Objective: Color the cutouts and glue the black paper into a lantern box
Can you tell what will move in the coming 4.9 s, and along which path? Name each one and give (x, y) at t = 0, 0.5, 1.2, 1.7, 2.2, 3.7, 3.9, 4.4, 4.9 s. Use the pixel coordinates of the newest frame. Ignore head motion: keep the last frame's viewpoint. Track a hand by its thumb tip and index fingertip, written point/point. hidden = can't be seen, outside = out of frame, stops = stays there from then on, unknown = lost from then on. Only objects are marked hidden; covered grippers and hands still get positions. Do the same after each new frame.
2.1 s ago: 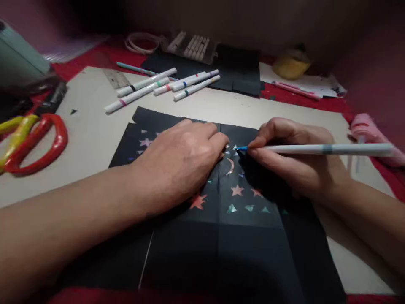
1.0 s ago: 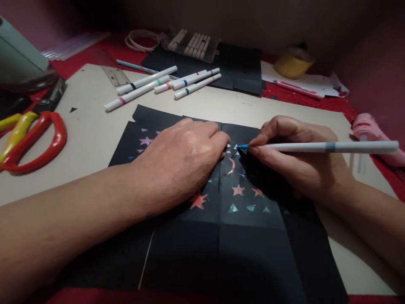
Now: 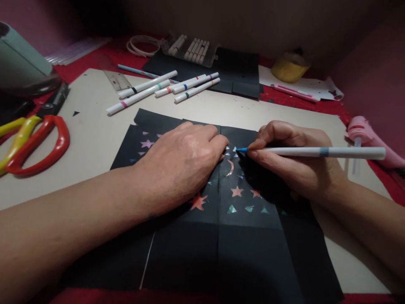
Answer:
white marker with blue tip: (311, 152) (312, 152) (331, 143) (316, 143) (306, 150) (320, 134) (311, 144) (305, 149) (306, 150)
right hand: (248, 153)/(259, 157) (247, 153)/(260, 157) (256, 145)/(268, 145) (250, 148)/(262, 152) (250, 148)/(257, 154) (251, 143)/(263, 145) (249, 149)/(258, 152) (246, 151)/(253, 157) (247, 152)/(254, 156)

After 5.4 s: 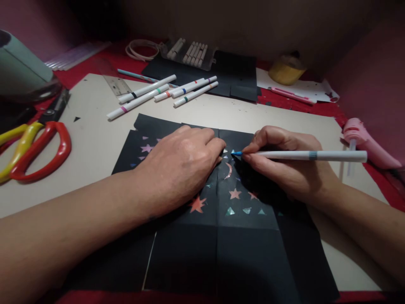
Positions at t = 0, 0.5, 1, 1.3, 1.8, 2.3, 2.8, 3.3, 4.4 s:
white marker with blue tip: (299, 155) (311, 131) (292, 122) (294, 110) (300, 107) (299, 132) (297, 137) (302, 137) (302, 135)
right hand: (246, 154)/(252, 161) (245, 145)/(256, 147) (241, 138)/(251, 136) (259, 116)/(275, 121) (263, 109)/(282, 119) (247, 153)/(261, 150) (245, 152)/(255, 155) stops

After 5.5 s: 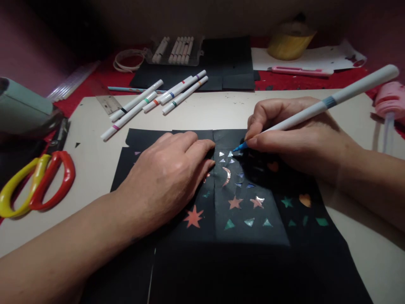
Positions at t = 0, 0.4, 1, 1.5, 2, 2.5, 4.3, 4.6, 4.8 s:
white marker with blue tip: (313, 110) (315, 113) (313, 123) (315, 125) (300, 117) (319, 86) (326, 101) (344, 92) (335, 92)
left hand: (211, 160)/(211, 149) (210, 160)/(211, 149) (209, 160)/(211, 150) (210, 159)/(212, 152) (211, 159)/(212, 151) (194, 129)/(208, 121) (148, 104)/(142, 109) (151, 103)/(152, 107) (155, 109)/(156, 112)
right hand: (246, 144)/(256, 143) (245, 147)/(256, 148) (246, 155)/(259, 155) (243, 148)/(256, 151) (236, 146)/(245, 147) (281, 100)/(294, 102) (254, 132)/(260, 110) (265, 125)/(275, 101) (263, 123)/(268, 99)

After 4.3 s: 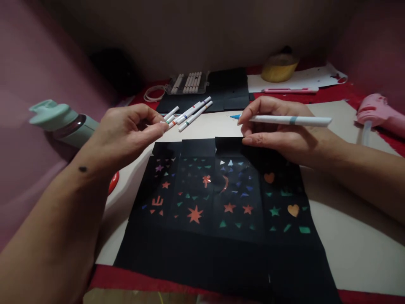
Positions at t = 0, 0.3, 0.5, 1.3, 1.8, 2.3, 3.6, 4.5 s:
white marker with blue tip: (283, 120) (290, 115) (287, 114) (289, 113) (289, 112) (283, 128) (274, 159) (292, 146)
black paper with colored cutouts: (214, 215) (215, 213) (214, 210) (222, 207) stops
small white cap of the blue marker: hidden hidden hidden (170, 125) (169, 126) (185, 139) (207, 166) (206, 167)
left hand: (170, 126)/(165, 130) (171, 126)/(172, 128) (173, 129)/(174, 131) (172, 131)/(165, 132) (173, 129)/(166, 130) (193, 148)/(190, 149) (207, 168)/(207, 169) (206, 169)/(206, 170)
right hand: (240, 142)/(243, 127) (245, 137)/(250, 121) (245, 135)/(247, 120) (252, 101)/(241, 117) (253, 108)/(251, 114) (240, 126)/(235, 133) (239, 162)/(229, 166) (240, 144)/(244, 154)

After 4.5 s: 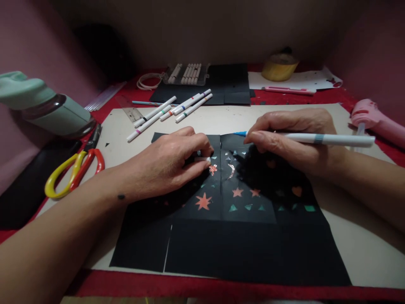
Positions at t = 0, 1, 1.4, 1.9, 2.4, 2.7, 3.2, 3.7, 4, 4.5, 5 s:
white marker with blue tip: (304, 138) (305, 106) (294, 97) (305, 93) (304, 97) (304, 98) (339, 90) hidden hidden hidden hidden
small white cap of the blue marker: (207, 160) (201, 142) (199, 135) hidden hidden hidden (179, 112) (233, 183) (252, 206) hidden hidden
left hand: (207, 162)/(206, 163) (202, 138)/(207, 138) (201, 138)/(201, 135) (196, 129)/(193, 132) (189, 123)/(192, 132) (186, 118)/(188, 124) (185, 125)/(185, 119) (220, 185)/(225, 184) (245, 200)/(243, 197) (280, 191)/(287, 199) unknown
right hand: (247, 135)/(250, 146) (260, 119)/(262, 113) (260, 110)/(252, 114) (277, 83)/(279, 99) (277, 89)/(278, 100) (275, 87)/(277, 102) (272, 100)/(289, 106) unknown

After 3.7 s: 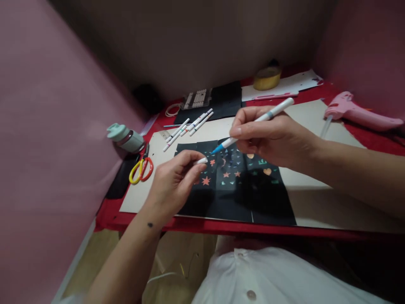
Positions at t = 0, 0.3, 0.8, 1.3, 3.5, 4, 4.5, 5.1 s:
white marker with blue tip: (253, 125) (252, 145) (259, 131) (266, 139) (196, 159) (172, 144) stops
white marker with green and pink bands: (175, 139) (175, 139) (175, 139) (175, 139) (175, 139) (173, 139) (171, 139) (236, 144)
small white cap of the blue marker: (202, 161) (209, 168) (215, 156) (219, 153) (176, 175) hidden hidden (162, 158)
left hand: (202, 165)/(204, 165) (213, 171)/(214, 170) (215, 161)/(219, 164) (217, 157)/(228, 158) (173, 174)/(181, 176) (160, 154)/(163, 157) (164, 145)/(159, 149) (219, 161)/(215, 165)
right hand: (226, 135)/(242, 136) (227, 149)/(249, 153) (225, 145)/(250, 143) (224, 145)/(260, 145) (253, 137)/(259, 137) (257, 134)/(262, 134) (265, 126)/(268, 124) (239, 152)/(236, 153)

